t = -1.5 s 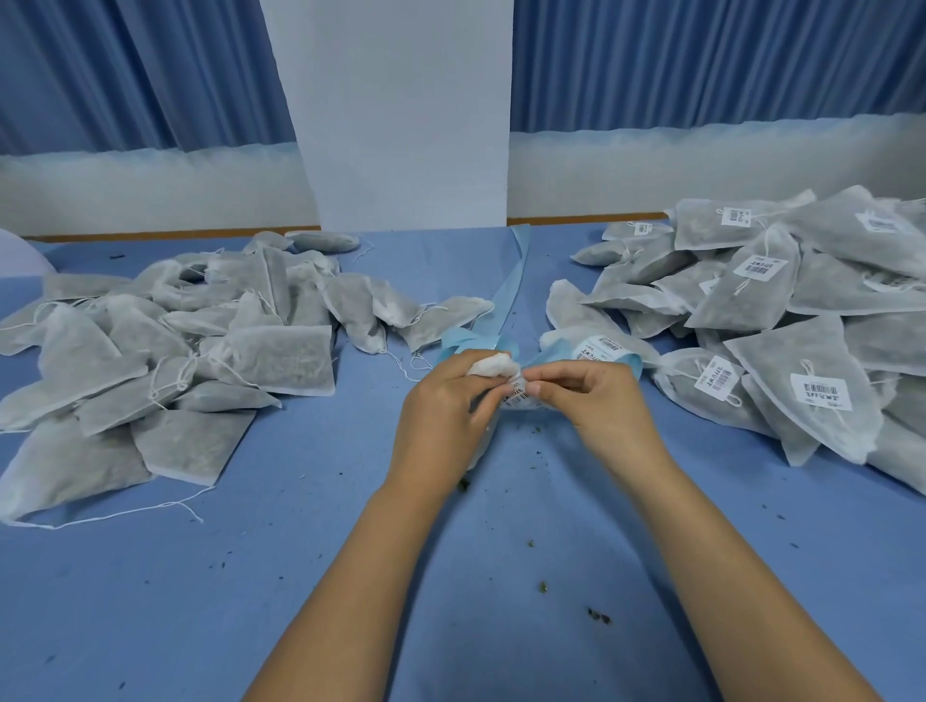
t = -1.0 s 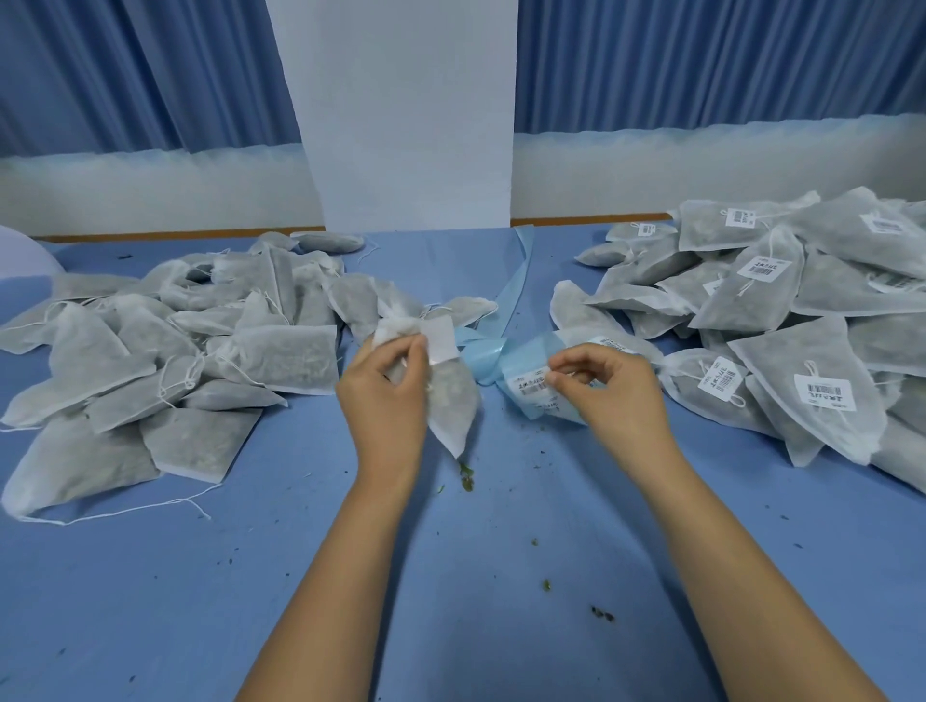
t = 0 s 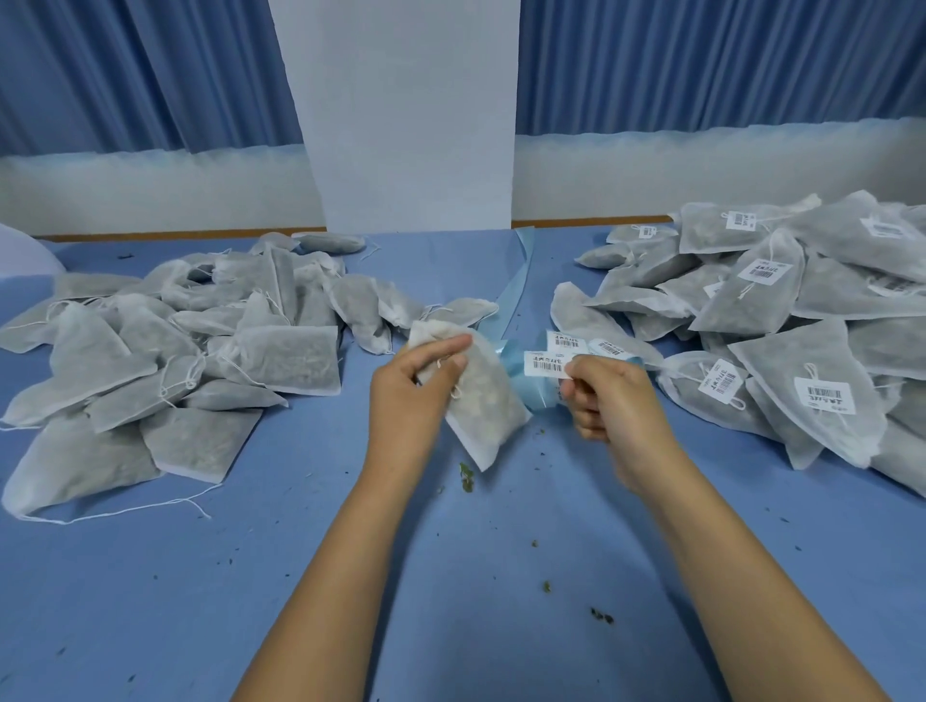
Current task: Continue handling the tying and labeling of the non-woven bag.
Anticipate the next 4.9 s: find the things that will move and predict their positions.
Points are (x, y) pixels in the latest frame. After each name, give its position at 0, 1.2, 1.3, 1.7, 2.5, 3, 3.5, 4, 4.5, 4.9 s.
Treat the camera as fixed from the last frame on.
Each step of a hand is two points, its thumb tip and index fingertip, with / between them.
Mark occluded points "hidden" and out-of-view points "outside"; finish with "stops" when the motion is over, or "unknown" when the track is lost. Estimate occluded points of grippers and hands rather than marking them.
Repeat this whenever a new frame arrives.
white non-woven drawstring bag: (475, 397) (519, 414) (519, 414) (512, 425) (521, 413) (503, 399) (600, 233) (581, 256) stops
white barcode sticker: (547, 365) (511, 384) (513, 383) (515, 387) (524, 378) (504, 366) (614, 230) (586, 264) stops
left hand: (461, 359)/(470, 337) (530, 423)/(530, 337) (524, 422)/(527, 335) (503, 390)/(526, 339) (512, 374)/(488, 321) (499, 363)/(477, 339) (470, 324)/(471, 308) (427, 336)/(433, 304) (430, 347)/(411, 340) (431, 362)/(407, 354)
right hand: (567, 371)/(572, 395) (515, 379)/(539, 416) (517, 376)/(539, 414) (512, 384)/(545, 422) (520, 374)/(542, 401) (517, 392)/(517, 394) (571, 284)/(573, 286) (482, 417)/(470, 425) (484, 410)/(475, 419) (466, 428)/(469, 378)

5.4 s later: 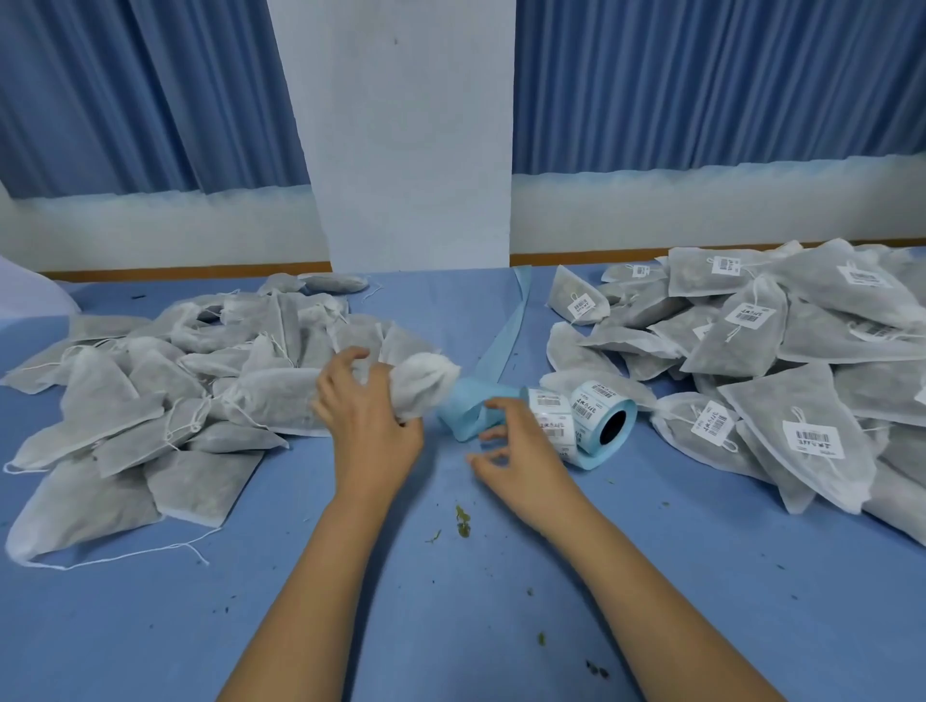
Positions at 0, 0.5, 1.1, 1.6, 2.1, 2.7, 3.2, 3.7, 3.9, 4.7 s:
white non-woven drawstring bag: (420, 384) (464, 426) (425, 496) (404, 492) (428, 504) (431, 497) (432, 500) (432, 501) (433, 502) (421, 506)
left hand: (396, 416)/(391, 384) (488, 440)/(500, 391) (473, 418)/(487, 442) (450, 394)/(467, 378) (503, 436)/(507, 437) (485, 415)/(491, 424) (480, 412)/(490, 426) (482, 413)/(496, 425) (486, 407)/(497, 425) (474, 402)/(490, 396)
right hand: (469, 450)/(481, 396) (499, 422)/(484, 419) (520, 398)/(508, 403) (475, 435)/(470, 446) (517, 403)/(506, 410) (484, 415)/(482, 422) (493, 418)/(491, 415) (485, 413)/(496, 417) (489, 417)/(500, 418) (523, 401)/(517, 409)

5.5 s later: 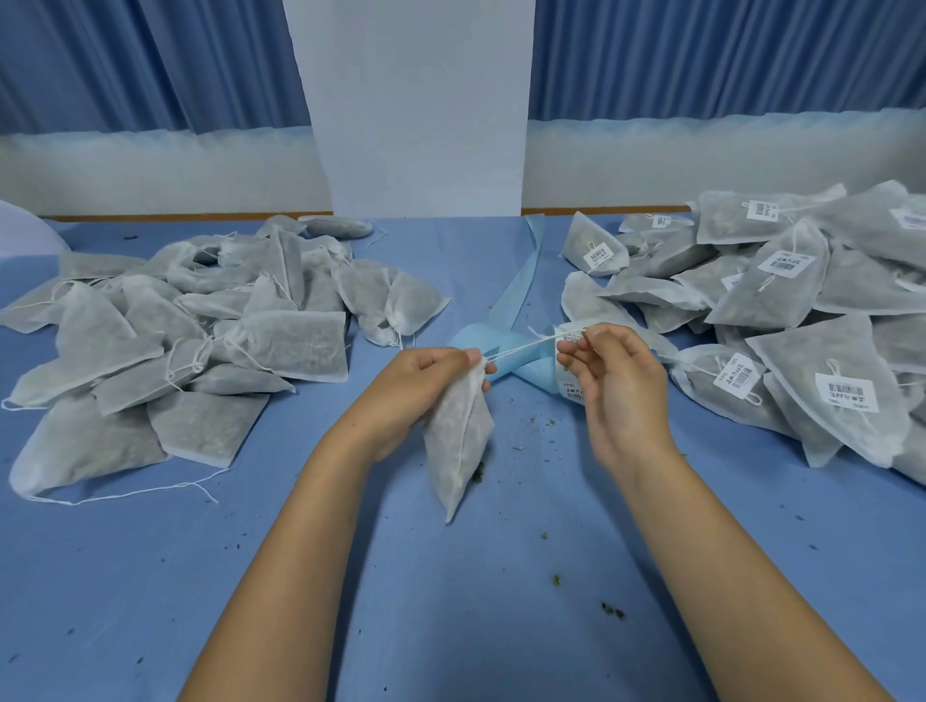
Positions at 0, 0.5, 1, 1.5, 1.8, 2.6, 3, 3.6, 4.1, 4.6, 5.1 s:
white non-woven drawstring bag: (459, 433) (471, 420) (472, 383) (480, 379) (468, 380) (484, 400) (519, 357) (528, 363) (530, 369) (511, 361) (463, 386)
blue roll of barcode labels: (615, 355) (615, 355) (615, 355) (615, 355) (615, 355) (595, 355) (611, 350) stops
white barcode sticker: hidden hidden hidden hidden hidden (555, 372) (539, 388) (539, 382) (541, 389) (532, 394) (475, 333)
left hand: (479, 356)/(498, 373) (459, 348)/(451, 370) (453, 319)/(459, 332) (494, 352)/(476, 300) (475, 336)/(453, 308) (459, 361)/(496, 354) (523, 370)/(528, 365) (535, 381)/(534, 377) (535, 388)/(535, 378) (510, 370)/(512, 386) (451, 332)/(464, 336)
right hand: (587, 332)/(585, 335) (524, 344)/(517, 351) (479, 392)/(481, 399) (489, 385)/(493, 391) (480, 395)/(476, 397) (572, 367)/(567, 348) (542, 381)/(543, 381) (544, 385)/(541, 379) (551, 392)/(552, 382) (538, 388)/(547, 383) (548, 339)/(542, 365)

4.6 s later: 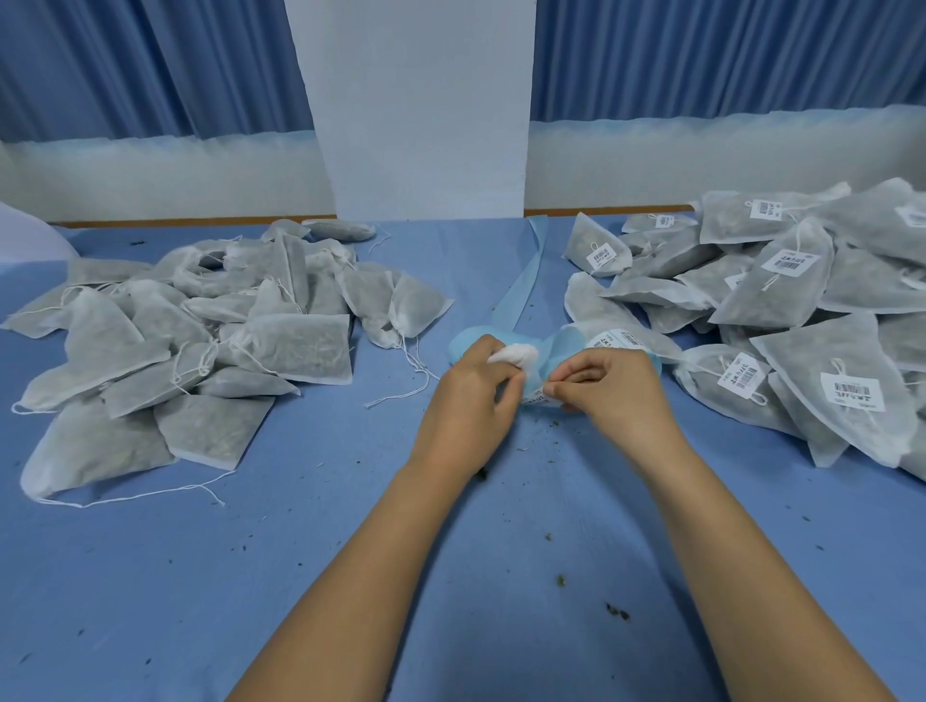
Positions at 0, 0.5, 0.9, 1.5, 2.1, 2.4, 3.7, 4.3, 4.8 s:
white non-woven drawstring bag: (514, 362) (466, 387) (500, 401) (505, 405) (509, 400) (512, 412) (506, 401) (520, 401) (502, 363)
white barcode sticker: (535, 395) (478, 335) (525, 368) (529, 362) (523, 343) (501, 369) (505, 368) (524, 356) (500, 325)
left hand: (514, 372)/(515, 387) (454, 333)/(467, 338) (503, 357)/(513, 356) (514, 363)/(520, 354) (509, 378)/(509, 313) (522, 385)/(507, 300) (500, 353)/(473, 288) (508, 353)/(496, 319) (476, 330)/(473, 303)
right hand: (541, 389)/(550, 383) (550, 340)/(545, 366) (537, 336)/(542, 358) (535, 337)/(530, 379) (525, 344)/(528, 360) (508, 367)/(512, 384) (513, 357)/(544, 360) (530, 355)/(532, 366) (513, 379)/(520, 383)

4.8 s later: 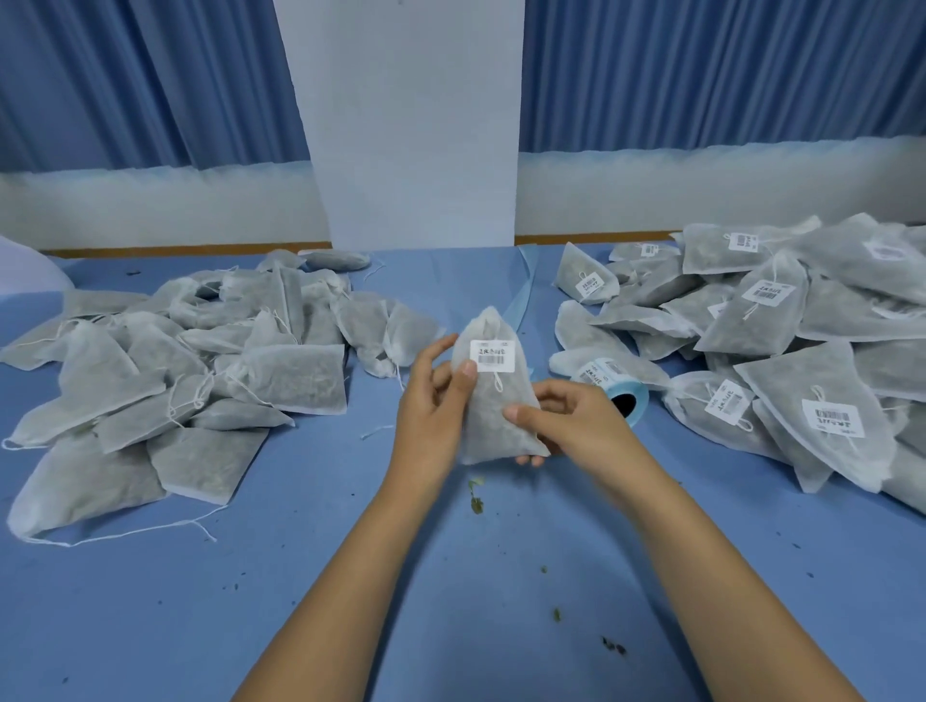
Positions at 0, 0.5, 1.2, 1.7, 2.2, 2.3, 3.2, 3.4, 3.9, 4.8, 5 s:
white non-woven drawstring bag: (495, 394) (538, 281) stops
white non-woven drawstring bag: (409, 333) (409, 333) (409, 333) (412, 337) (467, 411) (469, 414) (485, 460) stops
left hand: (469, 361)/(466, 336) (470, 387)/(462, 350) (421, 408)/(428, 406) (430, 391)/(441, 392) (513, 400)/(513, 358) (514, 402)/(515, 384) (487, 388)/(507, 370) (497, 407)/(508, 395) (483, 382)/(494, 378) (486, 376)/(499, 392) (489, 380)/(504, 394)
right hand: (506, 409)/(512, 413) (603, 342)/(586, 333) (494, 415)/(481, 423) (493, 418)/(480, 425) (494, 404)/(478, 411) (500, 390)/(485, 397) (495, 405)/(497, 408) (511, 388)/(510, 388) (515, 387)/(513, 391) (508, 386)/(515, 379) (498, 388)/(509, 387)

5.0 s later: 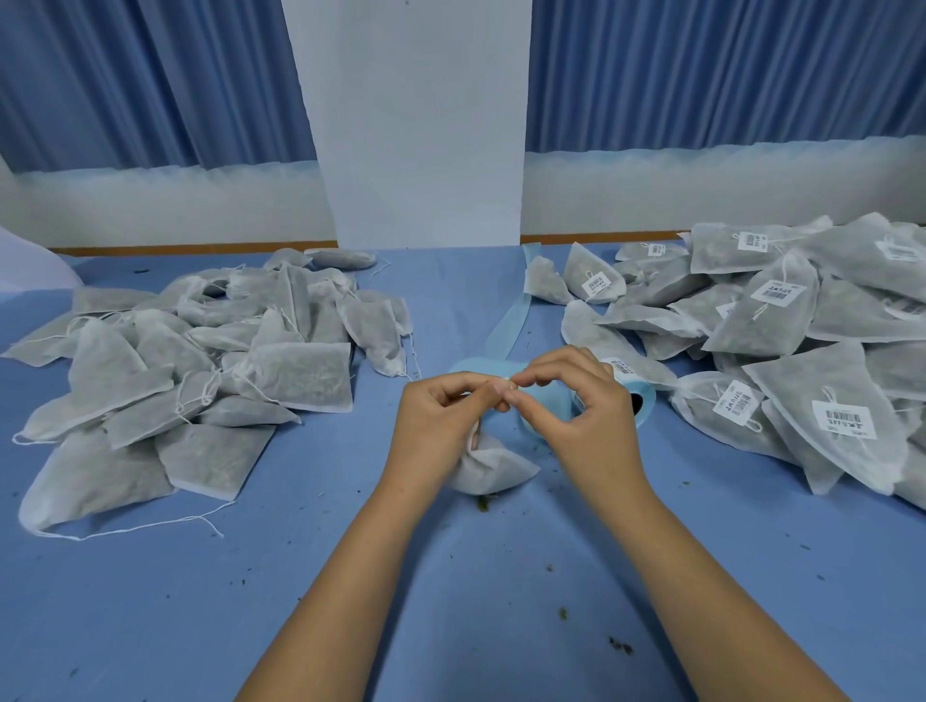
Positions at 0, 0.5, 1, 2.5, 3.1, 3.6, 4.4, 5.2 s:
white non-woven drawstring bag: (492, 465) (488, 472) (487, 477) (462, 401) (471, 376) (440, 370) (510, 366) (506, 370)
blue roll of barcode labels: (627, 392) (627, 392) (627, 392) (627, 392) (627, 392) (598, 398) (634, 383) (630, 391)
left hand: (495, 378)/(511, 393) (507, 396)/(528, 386) (496, 410)/(514, 326) (411, 356)/(428, 355) (507, 375)/(454, 353) (454, 372)/(396, 318) (533, 407)/(529, 393) (518, 410)/(520, 408)
right hand: (505, 387)/(516, 386) (535, 376)/(531, 386) (571, 355)/(560, 361) (509, 400)/(503, 408) (516, 394)/(513, 404) (548, 380)/(575, 402) (554, 383)/(547, 398) (535, 407)/(539, 407)

